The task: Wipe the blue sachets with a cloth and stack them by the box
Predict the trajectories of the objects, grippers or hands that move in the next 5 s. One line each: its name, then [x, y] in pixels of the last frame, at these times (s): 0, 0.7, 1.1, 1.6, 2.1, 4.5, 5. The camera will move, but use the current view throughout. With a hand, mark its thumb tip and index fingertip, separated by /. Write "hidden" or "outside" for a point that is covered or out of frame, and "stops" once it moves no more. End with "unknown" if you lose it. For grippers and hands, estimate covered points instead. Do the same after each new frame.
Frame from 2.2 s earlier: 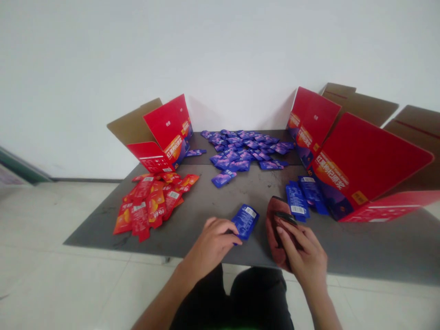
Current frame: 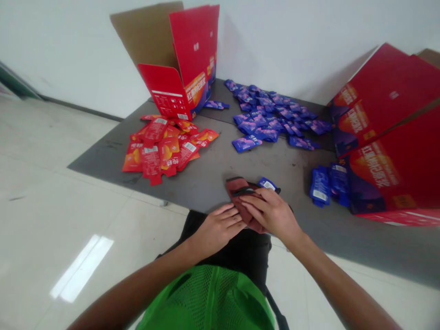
reddish-brown cloth with black trim: [245, 200] [270, 172] [247, 194] [246, 199] [311, 194] hidden hidden
blue sachet: [262, 192] [258, 198] [260, 189] [263, 192] [263, 197] [331, 180] [331, 180]
left hand: [240, 227]/[251, 222] [237, 226]/[252, 221] [237, 226]/[251, 223] [238, 226]/[250, 223] [265, 224]/[263, 210] [250, 143]/[245, 133] [252, 148]/[250, 150]
right hand: [252, 199]/[245, 192] [269, 176]/[265, 171] [250, 197]/[244, 189] [251, 199]/[245, 190] [312, 196]/[312, 184] unknown

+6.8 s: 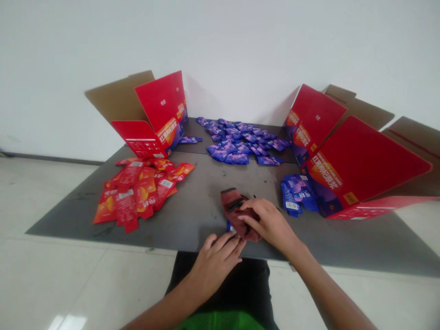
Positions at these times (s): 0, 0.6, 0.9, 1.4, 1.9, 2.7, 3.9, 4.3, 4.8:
reddish-brown cloth with black trim: [238, 212] [228, 222] [238, 188] [237, 188] [238, 188] [230, 221] [238, 188] [231, 211] [231, 218]
blue sachet: [232, 227] [239, 205] [238, 221] [238, 223] [237, 224] [238, 203] [236, 222] [235, 233] [237, 202]
right hand: [242, 220]/[238, 213] [232, 231]/[226, 227] [239, 196]/[235, 191] [238, 195]/[235, 191] [239, 196]/[233, 190] [231, 225]/[225, 220] [237, 192]/[234, 189] [231, 216]/[225, 210] [231, 224]/[225, 218]

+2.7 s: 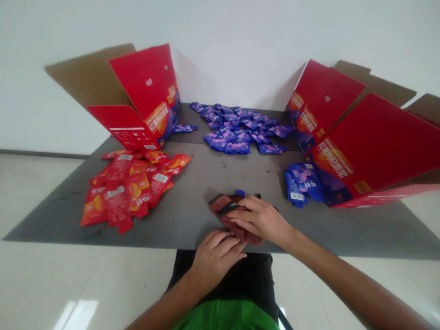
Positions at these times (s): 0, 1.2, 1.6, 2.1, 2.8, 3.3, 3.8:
reddish-brown cloth with black trim: [232, 215] [240, 180] [233, 205] [233, 213] [236, 190] [296, 223] [299, 236]
blue sachet: [240, 196] [239, 216] [237, 228] [239, 195] [239, 221] [244, 215] [237, 195]
left hand: [243, 253]/[245, 244] [245, 254]/[246, 242] [245, 253]/[245, 243] [245, 252]/[245, 244] [245, 253]/[246, 241] [254, 218]/[242, 201] [233, 204]/[230, 208]
right hand: [234, 220]/[227, 215] [239, 185]/[236, 181] [233, 210]/[227, 204] [233, 218]/[227, 212] [236, 192]/[232, 188] [300, 223]/[295, 210] [303, 237]/[299, 226]

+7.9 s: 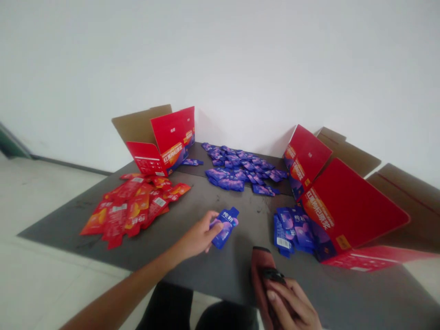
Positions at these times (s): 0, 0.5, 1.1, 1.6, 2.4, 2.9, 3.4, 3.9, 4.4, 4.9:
reddish-brown cloth with black trim: [267, 284] [267, 290] [259, 270] [223, 223] [196, 251] [194, 254] [197, 249] [204, 246] [208, 244] [200, 248]
blue sachet: [224, 227] [217, 251] [213, 253] [209, 254] [222, 237] [221, 237] [223, 235] [196, 260] [198, 263] [225, 237]
left hand: [224, 223]/[221, 219] [216, 282]/[219, 255] [207, 296]/[215, 282] [202, 294]/[211, 284] [200, 293]/[209, 291] stops
right hand: [270, 295]/[265, 283] [270, 293]/[266, 281] [260, 268]/[257, 257] [222, 228]/[218, 222] [202, 253]/[199, 248] [198, 255]/[195, 250] [202, 250]/[199, 245] [206, 248]/[203, 241] [206, 247]/[203, 242] [200, 253]/[197, 246]

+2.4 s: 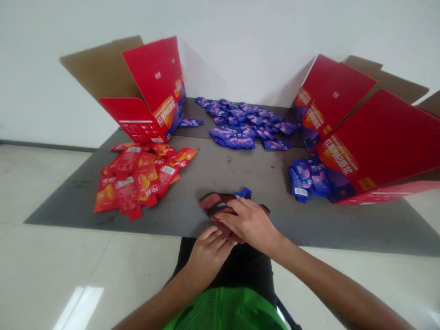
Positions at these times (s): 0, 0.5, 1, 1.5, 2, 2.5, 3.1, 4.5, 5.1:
reddish-brown cloth with black trim: [221, 211] [220, 214] [222, 209] [227, 205] [230, 203] [224, 208] [235, 194] [276, 181] [298, 222]
blue sachet: [243, 195] [242, 196] [245, 194] [222, 218] [225, 220] [246, 195] [232, 218] [240, 209] [239, 218]
left hand: [232, 242]/[239, 239] [233, 242]/[238, 241] [235, 241]/[240, 240] [235, 241]/[240, 239] [235, 242]/[240, 239] [235, 241]/[238, 241] [236, 241]/[241, 237] [246, 223]/[245, 217] [244, 195]/[243, 183]
right hand: [228, 212]/[223, 208] [225, 214]/[220, 210] [227, 210]/[222, 205] [230, 207]/[224, 201] [229, 206]/[225, 202] [226, 212]/[221, 207] [234, 198]/[230, 192] [277, 184]/[273, 173] [301, 223]/[299, 212]

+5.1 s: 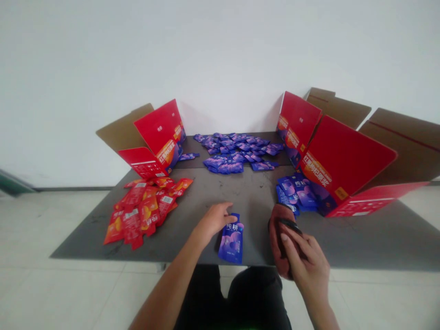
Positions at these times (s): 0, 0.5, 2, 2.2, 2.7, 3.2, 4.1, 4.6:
reddish-brown cloth with black trim: [283, 237] [281, 238] [246, 194] [224, 228] [225, 229] [228, 222] [280, 234] [279, 239]
blue sachet: [232, 240] [234, 240] [236, 226] [239, 212] [238, 213] [239, 217] [242, 223] [233, 225]
left hand: [234, 216]/[233, 205] [242, 227]/[235, 211] [232, 266]/[236, 255] [232, 265]/[236, 259] [231, 266]/[237, 261] [230, 266]/[236, 261] [253, 239]/[240, 222] [235, 216]/[230, 226]
right hand: [284, 239]/[283, 227] [282, 238]/[280, 226] [243, 199]/[239, 194] [228, 229]/[223, 224] [230, 230]/[223, 223] [230, 227]/[224, 220] [283, 236]/[280, 225] [282, 241]/[277, 230]

